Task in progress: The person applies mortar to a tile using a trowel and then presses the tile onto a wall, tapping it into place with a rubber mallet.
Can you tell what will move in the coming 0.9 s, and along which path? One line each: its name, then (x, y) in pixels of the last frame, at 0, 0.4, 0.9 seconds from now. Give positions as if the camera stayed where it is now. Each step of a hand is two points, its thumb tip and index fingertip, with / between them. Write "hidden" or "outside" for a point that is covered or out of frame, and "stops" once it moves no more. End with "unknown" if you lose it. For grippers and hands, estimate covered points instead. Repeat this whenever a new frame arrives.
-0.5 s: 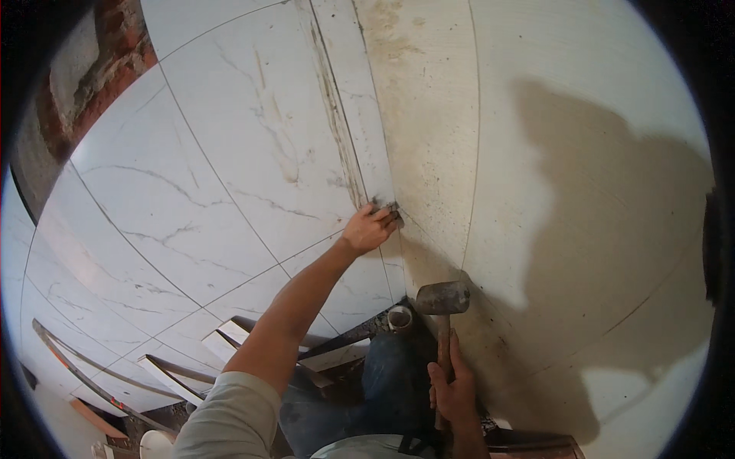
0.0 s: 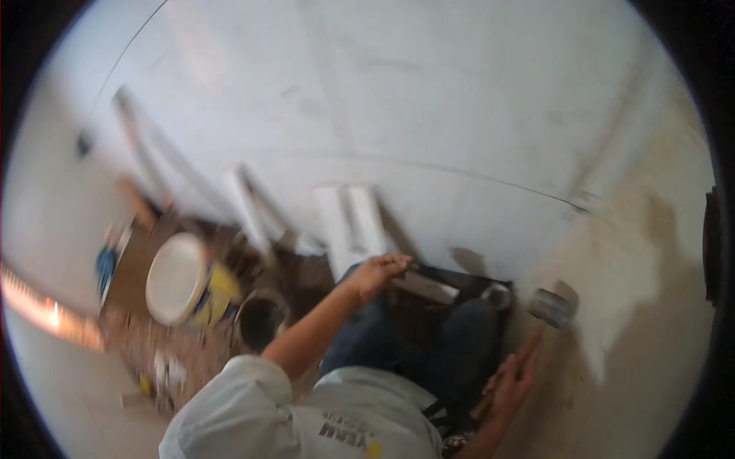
rubber mallet with wooden handle: (536, 335) (490, 301) (440, 287)
left hand: (406, 265)/(412, 261) (198, 308)/(198, 301) (282, 358)/(267, 342)
right hand: (512, 357)/(536, 340) (480, 323)/(497, 301) (439, 321)/(450, 290)

